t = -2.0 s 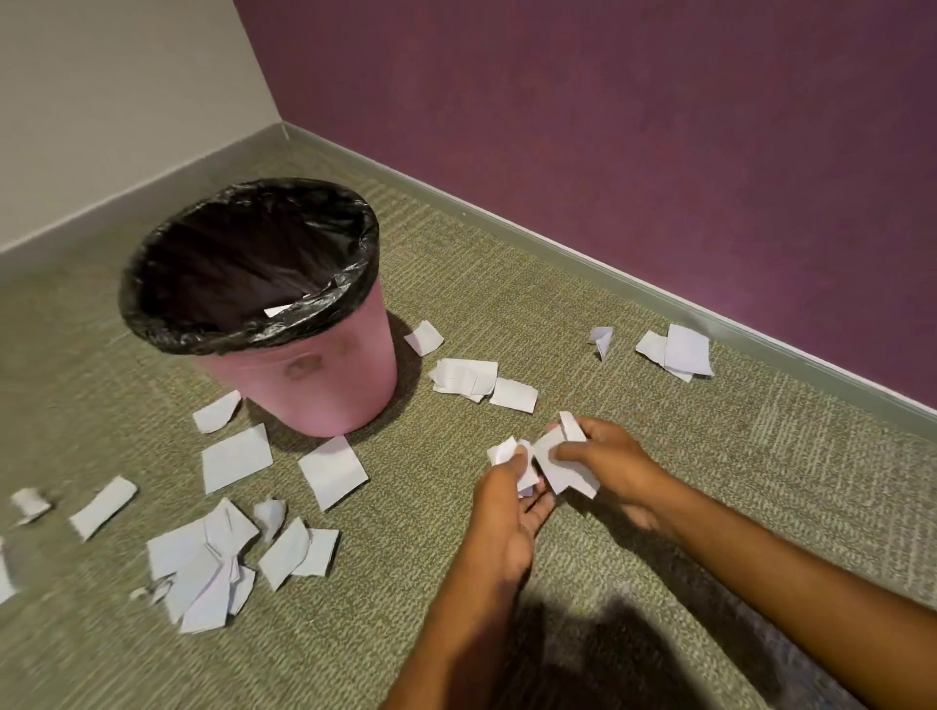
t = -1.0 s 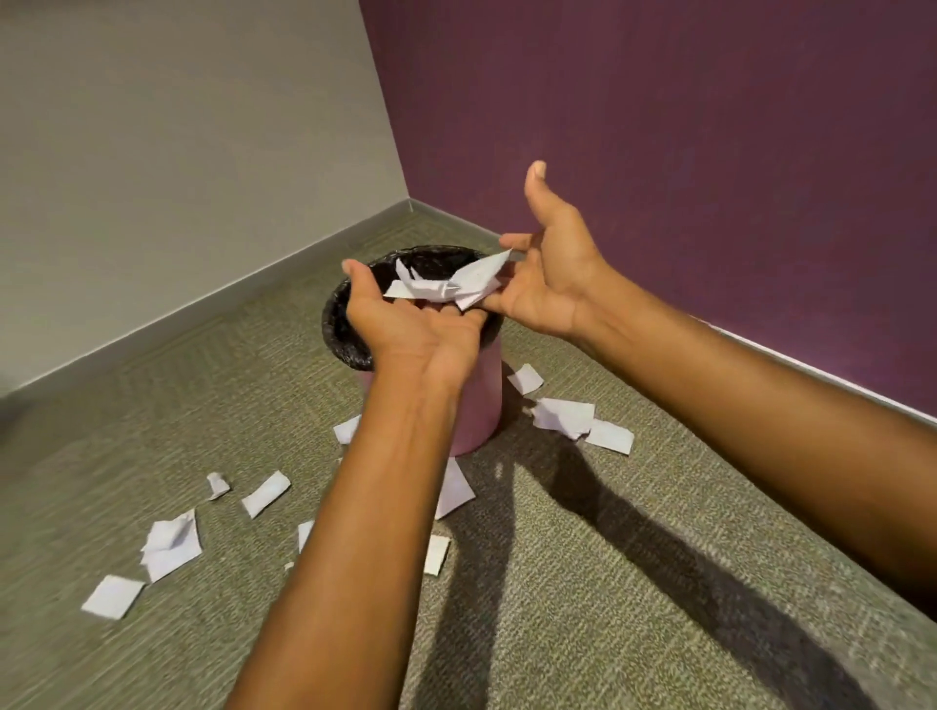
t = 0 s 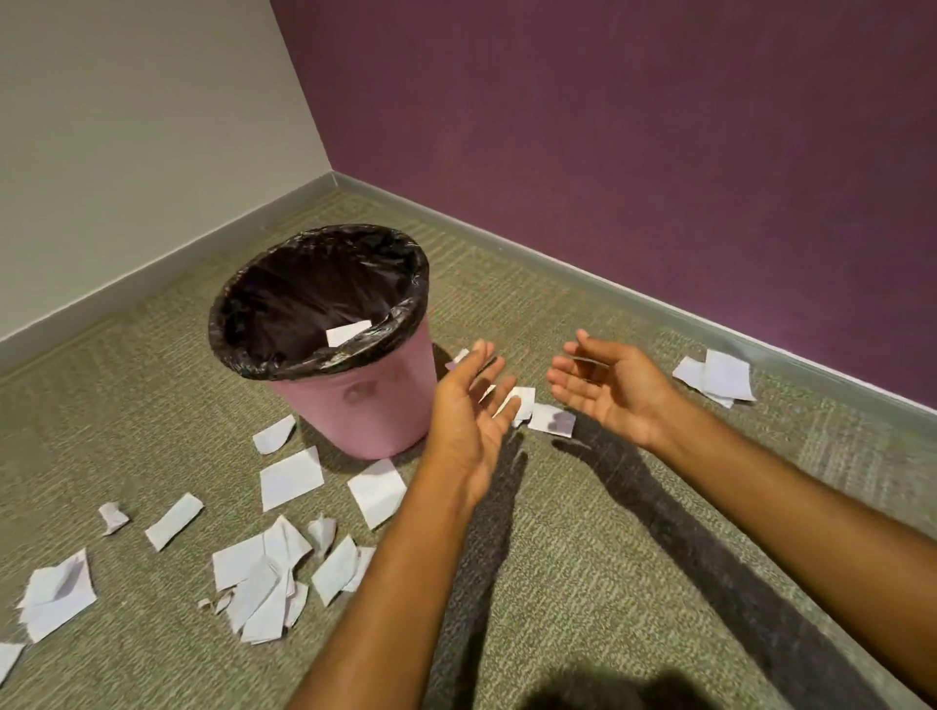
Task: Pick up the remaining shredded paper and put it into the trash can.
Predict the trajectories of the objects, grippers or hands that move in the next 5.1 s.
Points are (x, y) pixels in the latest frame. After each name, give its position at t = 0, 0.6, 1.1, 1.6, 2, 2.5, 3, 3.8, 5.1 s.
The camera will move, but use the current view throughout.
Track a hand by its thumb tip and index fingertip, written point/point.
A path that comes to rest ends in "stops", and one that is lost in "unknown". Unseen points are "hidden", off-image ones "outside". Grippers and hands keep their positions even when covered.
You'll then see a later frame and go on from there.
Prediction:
bunch of torn white paper pieces: (537, 413) (522, 403) (516, 403) (505, 400) (509, 400) (519, 400) (541, 436) (503, 326) hidden
left hand: (489, 346)/(503, 346) (517, 396)/(498, 387) (503, 421)/(491, 404) (482, 400)/(479, 399) (489, 373)/(486, 374) (483, 398)/(483, 390) (521, 451)/(521, 444) (485, 344)/(483, 318) (394, 288)/(401, 284)
right hand: (575, 340)/(563, 351) (544, 442)/(557, 407) (557, 409)/(561, 406) (503, 429)/(515, 389) (514, 423)/(517, 397) (534, 418)/(532, 406) (536, 444)/(539, 430) (518, 327)/(506, 315) (443, 294)/(435, 287)

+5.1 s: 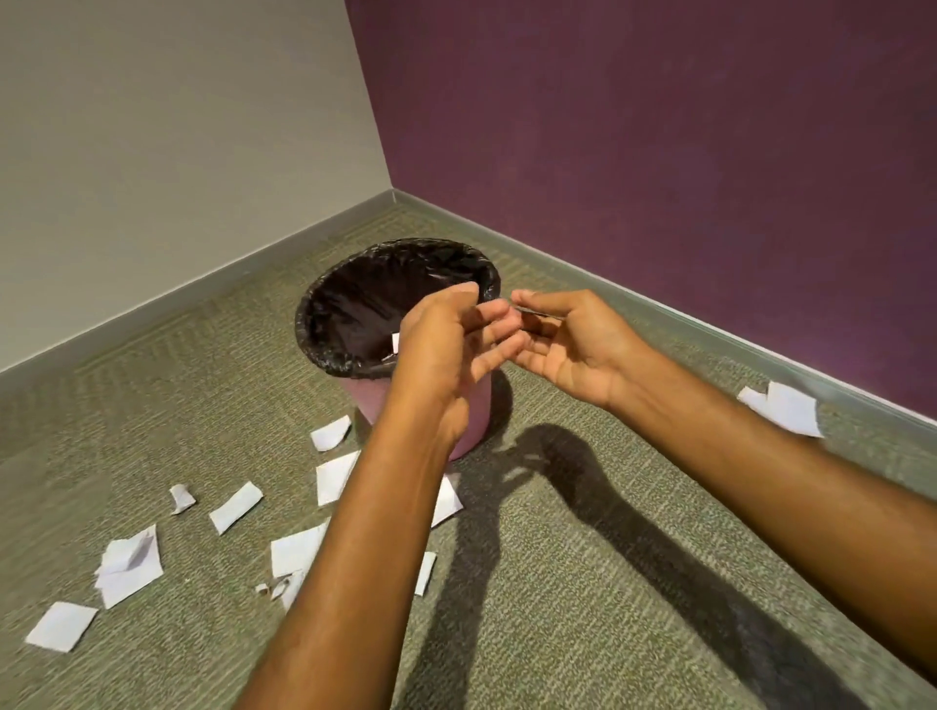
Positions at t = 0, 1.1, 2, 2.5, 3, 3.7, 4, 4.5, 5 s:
small folded paper scrap: (695, 390) (695, 390) (680, 376) (678, 376) (650, 426) (599, 438) (597, 383) (532, 311) (383, 276)
overlapping white paper pieces: (783, 408) (783, 408) (760, 397) (771, 394) (728, 413) (692, 402) (654, 379) (586, 314) (416, 241)
left hand: (479, 299)/(483, 296) (685, 396)/(685, 385) (695, 408)/(681, 385) (700, 414)/(683, 383) (673, 431)/(664, 430) (604, 447)/(596, 424) (600, 392)/(592, 368) (526, 290)/(534, 288) (324, 204)/(396, 244)
right hand: (520, 307)/(512, 301) (664, 462)/(662, 450) (731, 409)/(762, 390) (776, 399)/(779, 399) (733, 422)/(736, 425) (704, 383)/(702, 387) (669, 356)/(652, 358) (585, 267)/(567, 282) (374, 174)/(399, 220)

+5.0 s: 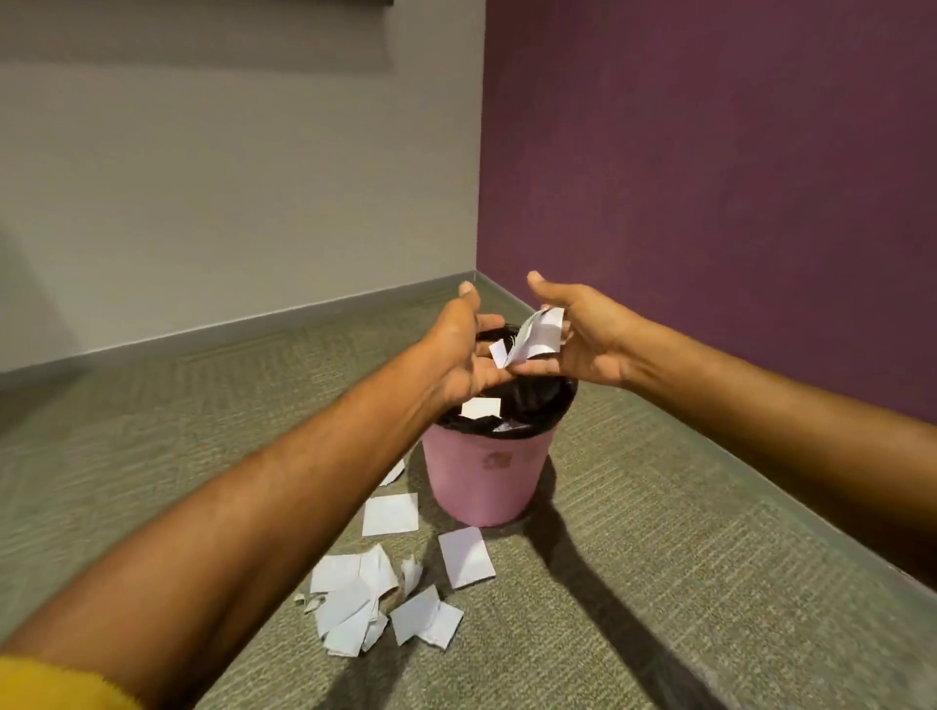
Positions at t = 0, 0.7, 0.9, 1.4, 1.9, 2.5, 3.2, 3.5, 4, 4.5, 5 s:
bundle of white paper scraps: (384, 602) (384, 602) (384, 602) (384, 602) (382, 606) (369, 593) (338, 598) (354, 593) (393, 453) (473, 359) (486, 369)
left hand: (474, 292)/(512, 330) (396, 341)/(414, 357) (328, 387)/(339, 400) (258, 590)/(260, 586) (356, 624)/(354, 568) (320, 559)/(323, 572) (314, 593)/(320, 570) (319, 564)/(305, 574) (372, 429)/(413, 449) (431, 321)/(492, 355) (433, 307)/(506, 352)
right hand: (521, 282)/(522, 314) (473, 333)/(479, 344) (428, 374)/(428, 386) (394, 530)/(392, 531) (418, 653)/(411, 597) (427, 610)/(424, 611) (427, 621)/(414, 609) (420, 605)/(429, 606) (389, 456)/(390, 445) (475, 359)/(474, 350) (500, 352)/(500, 352)

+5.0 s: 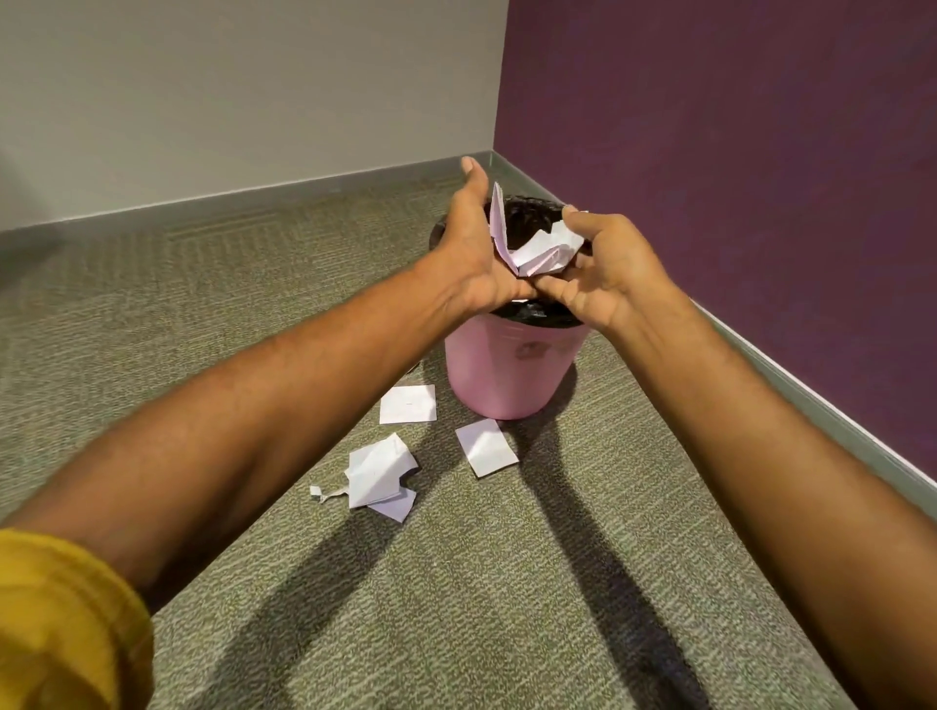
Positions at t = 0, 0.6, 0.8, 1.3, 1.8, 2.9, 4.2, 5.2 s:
bundle of white paper scraps: (531, 246) (551, 264) hidden hidden hidden hidden hidden hidden
pile of white paper scraps: (381, 474) (381, 474) (381, 474) (381, 474) (379, 472) (330, 428) (367, 477) (512, 244)
square white paper piece: (486, 447) (486, 447) (486, 447) (486, 447) (486, 447) (470, 443) (396, 478) (553, 228)
left hand: (479, 157)/(559, 224) (477, 158)/(507, 238) (454, 148)/(496, 222) (426, 307)/(432, 330) (378, 490)/(351, 447) (335, 422)/(331, 426) (362, 460)/(350, 472) (434, 235)/(455, 230)
right hand: (555, 222)/(551, 224) (565, 229)/(557, 227) (571, 216)/(570, 225) (485, 286)/(473, 294) (448, 396)/(439, 396) (490, 462)/(488, 435) (403, 494)/(411, 489) (523, 231)/(496, 239)

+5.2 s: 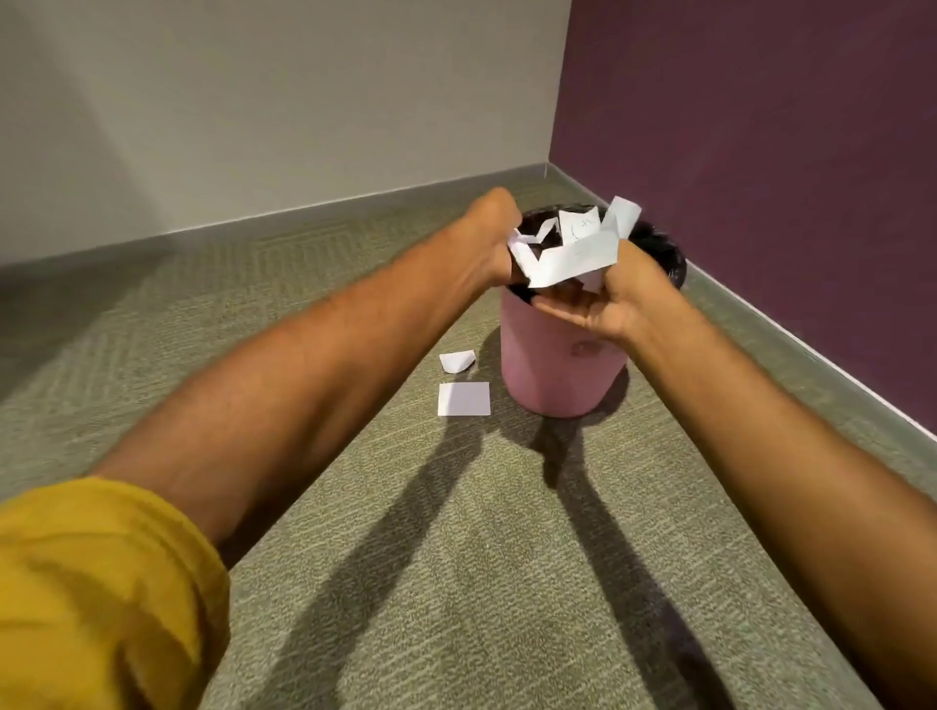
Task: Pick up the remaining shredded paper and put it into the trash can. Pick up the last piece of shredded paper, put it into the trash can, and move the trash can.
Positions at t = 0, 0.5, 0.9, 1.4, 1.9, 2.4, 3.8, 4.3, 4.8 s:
pile of white paper scraps: (572, 246) (595, 261) hidden hidden hidden hidden hidden hidden hidden
square white paper piece: (612, 231) (663, 224) hidden hidden hidden hidden hidden hidden hidden
white paper strip: (371, 391) (371, 391) (371, 391) (371, 391) (377, 386) (379, 384) (374, 356) (372, 334) (371, 333)
small bunch of white paper pieces: (464, 398) (464, 398) (464, 398) (464, 398) (464, 398) (455, 396) (448, 364) (442, 312) (447, 289)
left hand: (501, 239)/(521, 233) (544, 185)/(522, 209) (477, 203)/(478, 215) (396, 294)/(400, 307) (382, 381)/(362, 374) (385, 400)/(369, 381) (367, 373)/(364, 369) (366, 358)/(363, 347) (367, 355)/(362, 345)
right hand: (583, 235)/(557, 243) (606, 244)/(598, 249) (604, 243)/(606, 250) (502, 282)/(489, 282) (456, 361)/(450, 362) (440, 402)/(449, 379) (443, 368)/(450, 355) (436, 321)/(441, 305) (437, 290)/(452, 281)

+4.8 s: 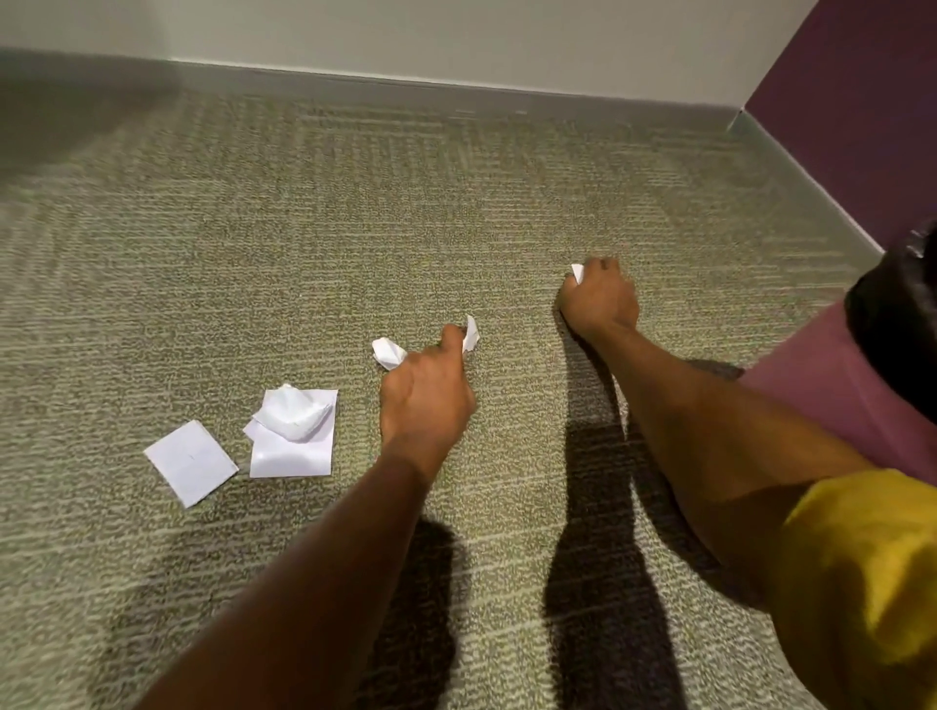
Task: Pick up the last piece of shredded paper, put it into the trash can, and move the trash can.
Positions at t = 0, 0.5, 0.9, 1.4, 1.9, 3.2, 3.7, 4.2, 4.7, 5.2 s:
white paper strip: (470, 335) (472, 336) (483, 378) (627, 602) outside hidden hidden hidden hidden hidden
small bunch of white paper pieces: (577, 272) (568, 317) (557, 426) (615, 552) (832, 509) hidden hidden hidden hidden hidden
small square white paper piece: (190, 463) (190, 463) (190, 463) (190, 463) (190, 463) (190, 463) (190, 463) (196, 450) (202, 444) (222, 405)
left hand: (449, 365)/(447, 348) (449, 366)/(446, 345) (475, 386)/(463, 383) (619, 591)/(624, 593) (873, 528)/(899, 521) outside/(890, 123) (273, 207)/(331, 296) (244, 485)/(179, 427) (221, 467)/(185, 415) (254, 384)/(209, 397)
right hand: (572, 276)/(594, 266) (569, 328)/(581, 311) (555, 442)/(566, 420) (609, 516)/(601, 517) outside/(765, 395) unknown

